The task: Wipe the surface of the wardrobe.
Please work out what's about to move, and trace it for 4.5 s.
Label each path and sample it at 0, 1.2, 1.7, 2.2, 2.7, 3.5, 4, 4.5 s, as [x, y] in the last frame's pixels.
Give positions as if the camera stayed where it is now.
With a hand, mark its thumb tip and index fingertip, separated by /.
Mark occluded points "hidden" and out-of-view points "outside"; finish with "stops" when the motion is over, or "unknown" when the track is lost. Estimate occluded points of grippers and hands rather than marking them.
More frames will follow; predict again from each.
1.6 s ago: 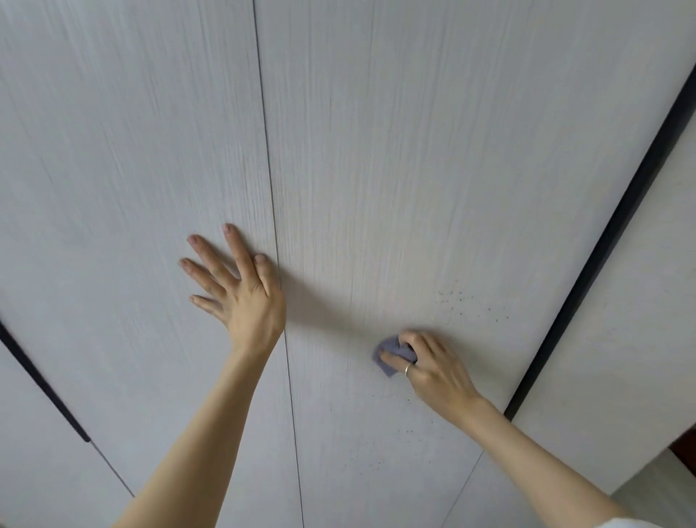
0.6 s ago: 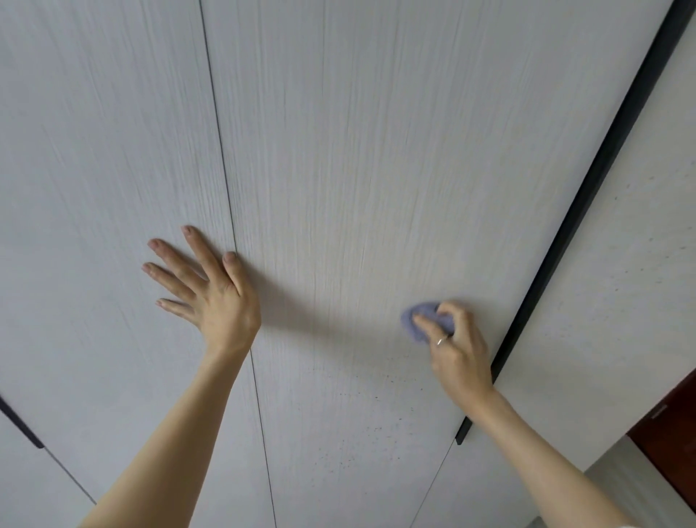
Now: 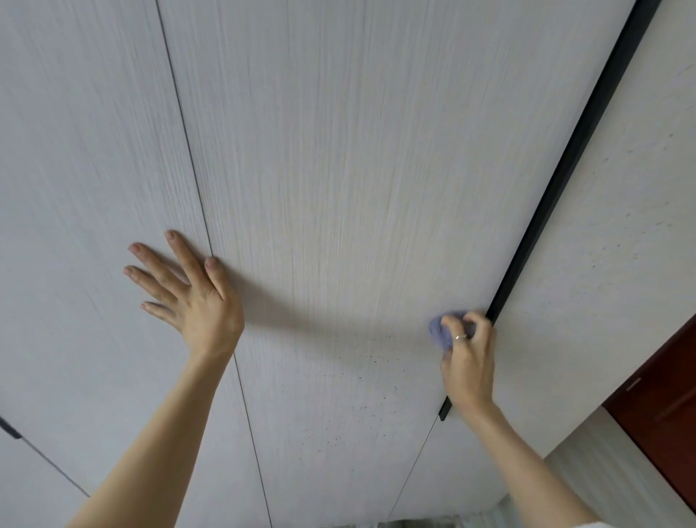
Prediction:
purple cleaning cloth: [449, 329] [391, 373] [386, 333] [366, 327] [337, 331] [275, 399] [263, 430] [286, 424]
left hand: [206, 259]/[166, 233] [222, 328]/[194, 301] [220, 329]/[192, 303] [223, 339]/[199, 311] [231, 362]/[209, 335] [231, 370]/[212, 346] [227, 389]/[213, 363] [230, 391]/[217, 372]
right hand: [461, 354]/[444, 327] [399, 378]/[387, 366] [384, 338]/[376, 341] [354, 333]/[355, 332] [342, 338]/[333, 320] [283, 386]/[274, 381] [273, 412]/[266, 413] [303, 415]/[286, 415]

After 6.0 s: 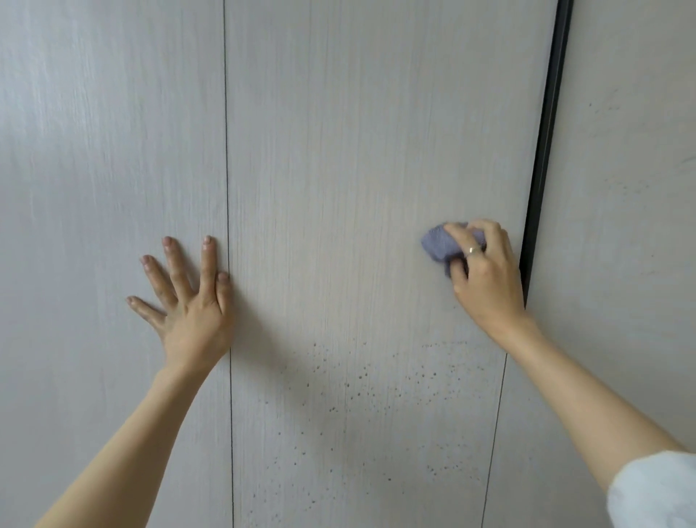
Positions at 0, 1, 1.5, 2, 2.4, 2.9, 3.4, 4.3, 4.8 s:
purple cleaning cloth: [449, 244] [473, 365] [453, 424] [415, 426] [376, 404] [349, 372] [317, 349] [255, 364] [238, 509]
left hand: [220, 276]/[205, 237] [223, 328]/[207, 292] [223, 329]/[208, 294] [222, 331]/[206, 296] [223, 331]/[207, 296] [220, 335]/[207, 301] [218, 344]/[206, 307] [204, 387]/[194, 349] [195, 409]/[192, 373]
right hand: [460, 259]/[452, 228] [482, 377]/[470, 348] [459, 425]/[445, 404] [422, 430]/[407, 417] [372, 409]/[366, 409] [344, 373]/[344, 353] [320, 355]/[317, 332] [270, 360]/[255, 337] [249, 480]/[238, 486]

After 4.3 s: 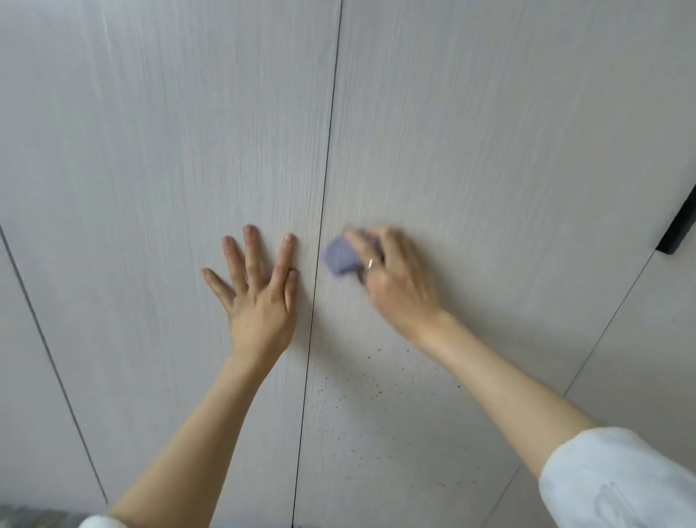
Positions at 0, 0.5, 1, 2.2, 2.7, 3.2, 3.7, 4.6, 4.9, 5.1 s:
purple cleaning cloth: [348, 255] [314, 387] [318, 380] [380, 375] [427, 362] [491, 349] [536, 353] [515, 446] [500, 461] [496, 458]
left hand: [289, 272]/[280, 231] [278, 293]/[274, 258] [279, 313]/[269, 277] [292, 348]/[267, 319] [295, 350]/[270, 323] [300, 357]/[274, 330] [302, 359]/[276, 333] [298, 392]/[280, 366] [295, 407]/[274, 383] [294, 421]/[269, 399]
right hand: [363, 253]/[351, 225] [325, 364]/[313, 368] [326, 371]/[316, 364] [392, 376]/[378, 362] [433, 368]/[427, 346] [501, 356]/[496, 330] [539, 363]/[538, 338] [519, 466]/[519, 437] [503, 473]/[507, 447] [497, 465]/[504, 446]

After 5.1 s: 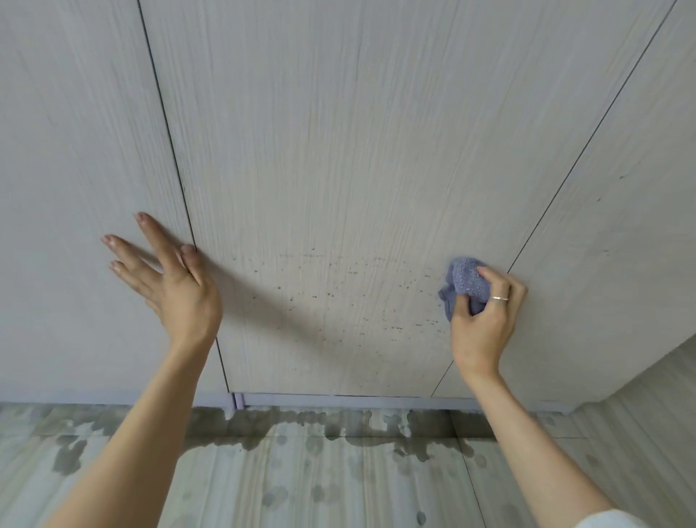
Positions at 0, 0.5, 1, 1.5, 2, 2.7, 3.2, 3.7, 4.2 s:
purple cleaning cloth: [465, 286] [451, 290] [442, 354] [399, 341] [390, 270] [341, 289] [300, 263] [321, 306] [255, 340]
right hand: [465, 295]/[476, 270] [448, 282]/[474, 278] [441, 350]/[454, 354] [393, 333]/[405, 336] [387, 264]/[395, 266] [341, 278]/[346, 284] [296, 256]/[306, 268] [315, 306]/[327, 291] [277, 329]/[260, 326]

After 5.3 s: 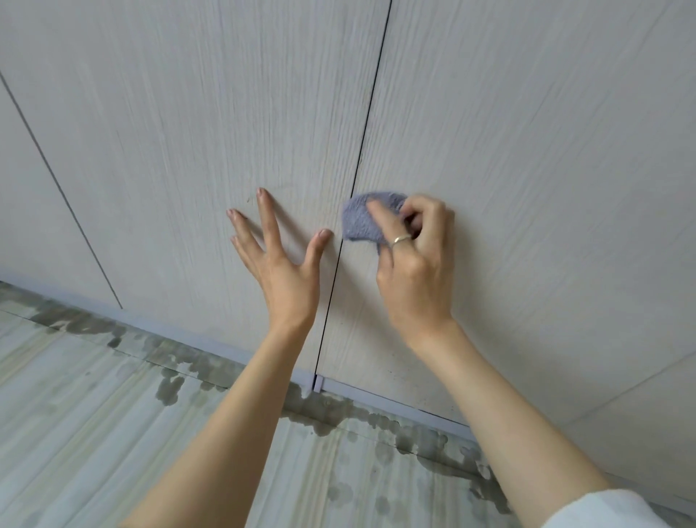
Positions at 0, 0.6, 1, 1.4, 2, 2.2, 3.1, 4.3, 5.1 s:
purple cleaning cloth: [372, 217] [363, 372] [391, 382] [399, 361] [464, 374] [473, 423] [537, 421] [473, 431] [334, 378]
left hand: [327, 227]/[258, 189] [323, 233]/[260, 211] [327, 242]/[270, 223] [326, 245]/[270, 228] [322, 246]/[270, 232] [322, 246]/[270, 233] [318, 250]/[272, 237] [319, 253]/[273, 241] [323, 252]/[274, 238]
right hand: [396, 229]/[378, 196] [380, 352]/[372, 361] [412, 385]/[400, 384] [422, 357]/[401, 358] [478, 376]/[468, 359] [499, 447]/[483, 420] [533, 425]/[551, 419] [482, 431]/[484, 428] [333, 389]/[328, 374]

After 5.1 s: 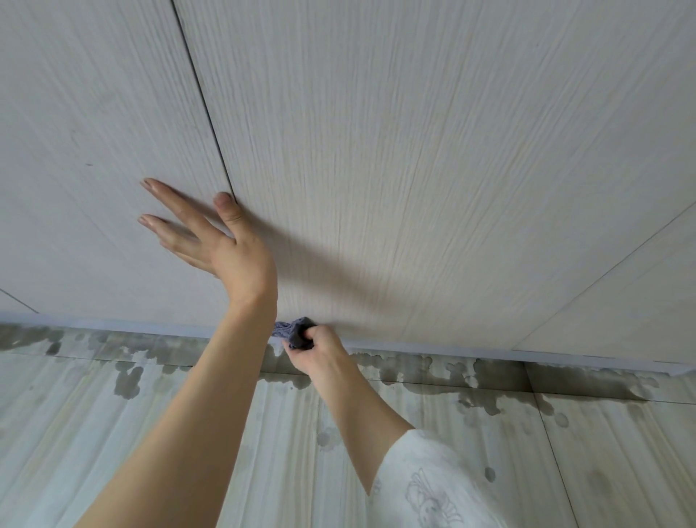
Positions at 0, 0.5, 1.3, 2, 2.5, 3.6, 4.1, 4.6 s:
purple cleaning cloth: [296, 332] [326, 304] [344, 376] [349, 315] [321, 330] [294, 342] [406, 352] [485, 366]
left hand: [212, 190]/[148, 186] [215, 196]/[149, 186] [342, 366]/[348, 362] [297, 317]/[301, 299] [240, 247]/[239, 284] [242, 242]/[240, 285] [234, 248]/[236, 290] [296, 329]/[308, 335]
right hand: [296, 343]/[289, 329] [318, 306]/[310, 288] [348, 389]/[351, 363] [364, 331]/[368, 296] [342, 338]/[321, 323] [315, 343]/[307, 339] [432, 367]/[426, 355] [526, 404]/[517, 374]

